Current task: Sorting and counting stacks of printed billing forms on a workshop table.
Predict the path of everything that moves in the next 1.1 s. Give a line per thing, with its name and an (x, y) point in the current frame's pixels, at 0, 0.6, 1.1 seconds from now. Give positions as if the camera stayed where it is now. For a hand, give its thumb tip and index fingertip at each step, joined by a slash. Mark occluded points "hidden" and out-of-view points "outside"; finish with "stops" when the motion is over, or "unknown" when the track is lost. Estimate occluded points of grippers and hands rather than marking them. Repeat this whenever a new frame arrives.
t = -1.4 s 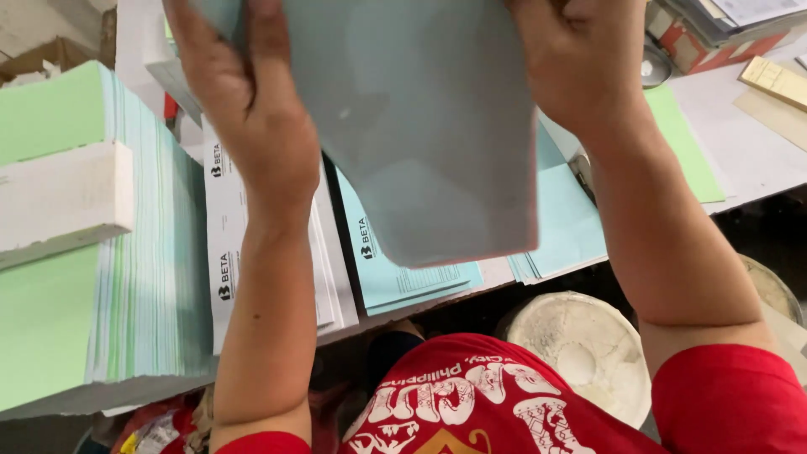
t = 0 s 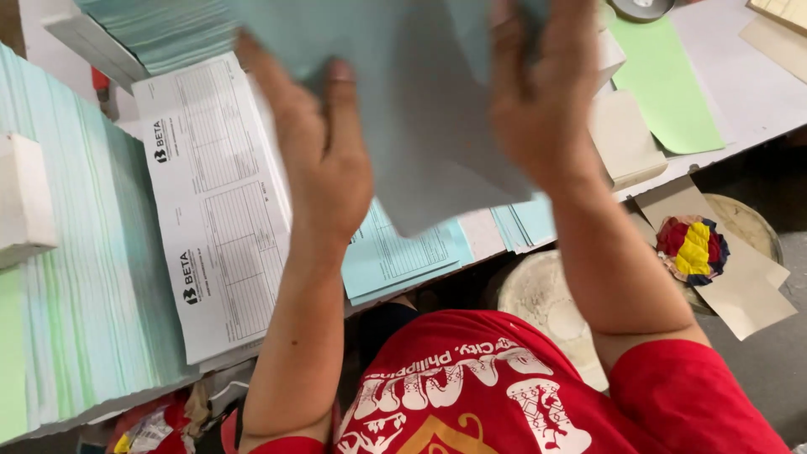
bundle of light blue forms: (422, 82) (529, 126) (517, 124)
left hand: (342, 84)/(254, 47) (490, 278)/(481, 212) (309, 305)/(309, 275)
right hand: (508, 17)/outside (564, 95)/(560, 52) (502, 121)/(499, 102)

